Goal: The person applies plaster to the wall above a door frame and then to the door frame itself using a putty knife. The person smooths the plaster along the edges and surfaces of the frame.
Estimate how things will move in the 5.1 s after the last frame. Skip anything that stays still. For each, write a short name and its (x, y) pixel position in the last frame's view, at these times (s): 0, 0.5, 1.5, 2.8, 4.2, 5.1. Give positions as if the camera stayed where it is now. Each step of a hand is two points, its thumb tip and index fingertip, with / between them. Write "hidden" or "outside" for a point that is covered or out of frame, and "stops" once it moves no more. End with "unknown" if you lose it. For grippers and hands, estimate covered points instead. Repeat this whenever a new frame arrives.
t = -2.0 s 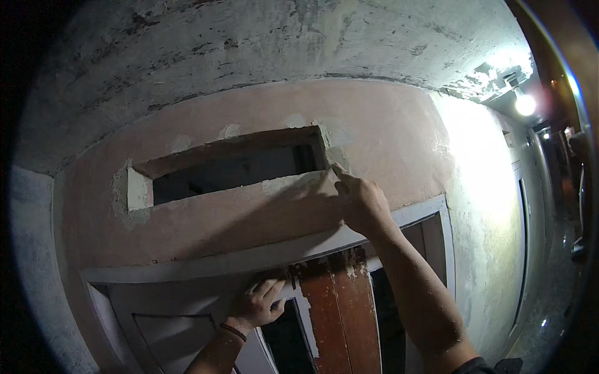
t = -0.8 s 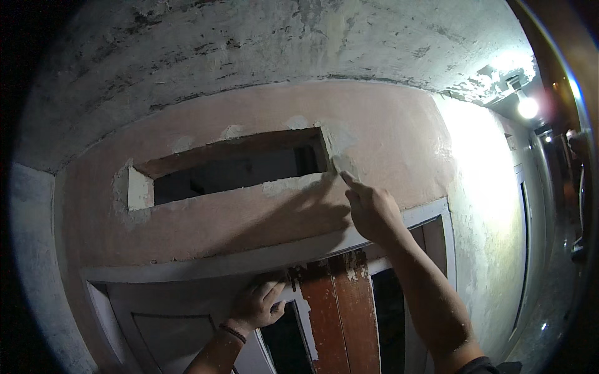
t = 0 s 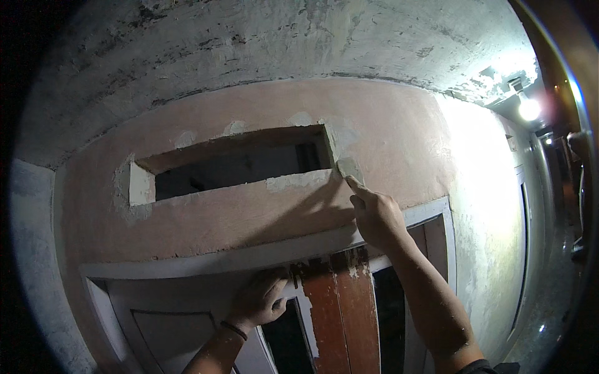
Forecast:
metal putty knife: (354, 180) (345, 146) (347, 161) (354, 172) (352, 187) (341, 141)
right hand: (354, 196)/(349, 176) (347, 163)/(340, 148) (348, 173)/(341, 156) (355, 187)/(348, 168) (351, 202)/(347, 184) (341, 153)/(334, 141)

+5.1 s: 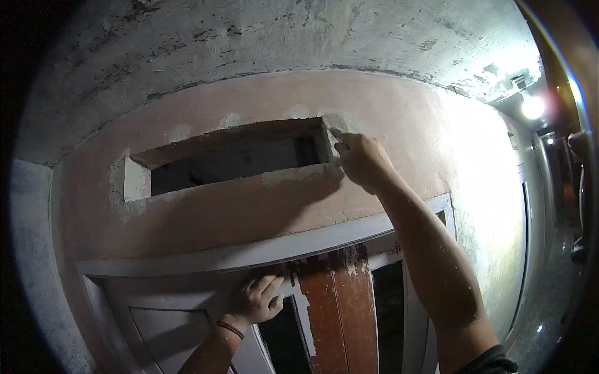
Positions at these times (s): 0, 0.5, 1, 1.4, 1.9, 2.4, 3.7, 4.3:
metal putty knife: (340, 135) (371, 223) (327, 328) outside (181, 216) (149, 212) (143, 204) (182, 248)
left hand: (279, 297)/(280, 279) (281, 296)/(281, 276) (179, 258)/(169, 232) (155, 243)/(135, 220) (142, 235)/(124, 214) (147, 236)/(128, 215) (150, 238)/(127, 214) (146, 227)/(125, 202)
right hand: (340, 147)/(333, 135) (375, 248)/(369, 226) outside outside (202, 233)/(195, 220) (166, 228)/(170, 222) (156, 224)/(153, 211) (202, 274)/(185, 248)

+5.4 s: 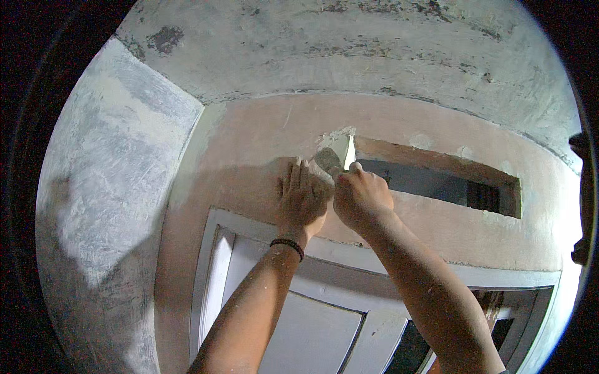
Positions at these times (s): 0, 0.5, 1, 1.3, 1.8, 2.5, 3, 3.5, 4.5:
metal putty knife: (335, 169) (332, 156) (362, 149) (360, 152) (355, 198) (460, 257) (373, 145) stops
left hand: (318, 186)/(302, 163) (321, 187)/(306, 164) (321, 188)/(305, 162) (321, 187)/(304, 162) (316, 184)/(301, 159) (350, 183)/(339, 149) (343, 198)/(333, 166) (344, 196)/(332, 166) (340, 196)/(323, 164)
right hand: (347, 194)/(347, 187) (340, 178)/(343, 178) (374, 167)/(375, 167) (373, 168)/(372, 167) (367, 215)/(361, 201) (469, 286)/(464, 261) (393, 161)/(381, 145) stops

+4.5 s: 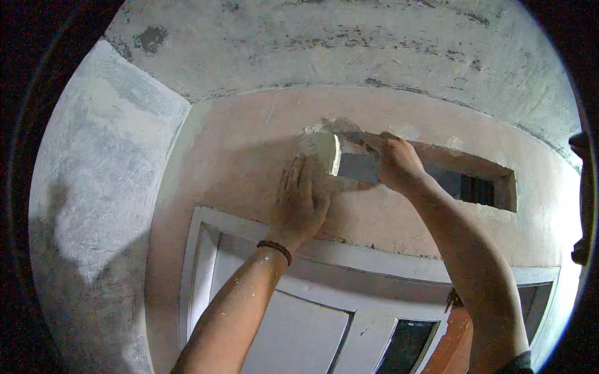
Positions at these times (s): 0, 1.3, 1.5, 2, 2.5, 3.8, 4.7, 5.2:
metal putty knife: (357, 137) (359, 151) (419, 142) (471, 357) outside hidden outside (436, 368)
left hand: (324, 191)/(306, 158) (321, 190)/(304, 160) (322, 191)/(312, 159) (334, 217)/(335, 178) (483, 233)/(488, 199) (480, 216)/(478, 194) (401, 321)/(412, 299) (405, 321)/(419, 299)
right hand: (377, 154)/(367, 139) (379, 166)/(368, 149) (436, 172)/(429, 149) (465, 372)/(482, 351) outside outside outside outside

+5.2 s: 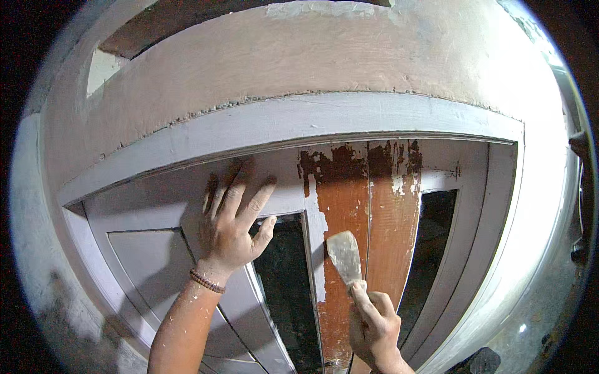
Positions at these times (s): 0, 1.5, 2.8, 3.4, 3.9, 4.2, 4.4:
metal putty knife: (352, 277) (350, 259) (354, 282) (353, 270) (346, 245) (346, 259) (340, 225)
right hand: (356, 311)/(353, 288) (361, 299)/(354, 275) (360, 315)/(360, 290) (358, 304)/(355, 277) (357, 289)/(350, 261) (354, 289)/(349, 260) (353, 274)/(348, 244)

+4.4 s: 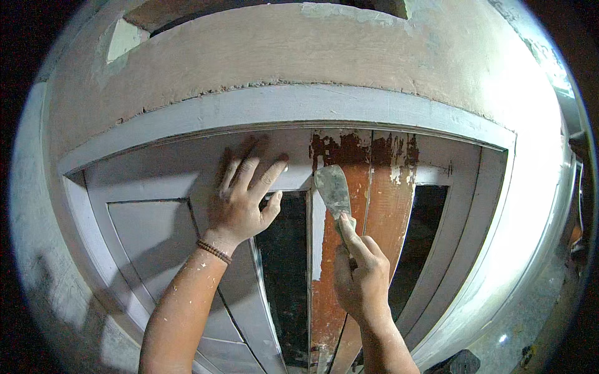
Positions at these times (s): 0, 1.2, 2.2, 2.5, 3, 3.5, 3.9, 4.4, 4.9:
metal putty knife: (340, 208) (343, 191) (350, 191) (349, 193) (344, 272) (337, 300) (329, 320) (324, 314) (324, 306)
right hand: (349, 254)/(346, 226) (353, 240)/(351, 209) (354, 232)/(352, 199) (356, 229)/(354, 198) (347, 308)/(345, 280) (337, 328)/(338, 307) (324, 336)/(338, 319) (323, 324)/(321, 325) (324, 321)/(321, 320)

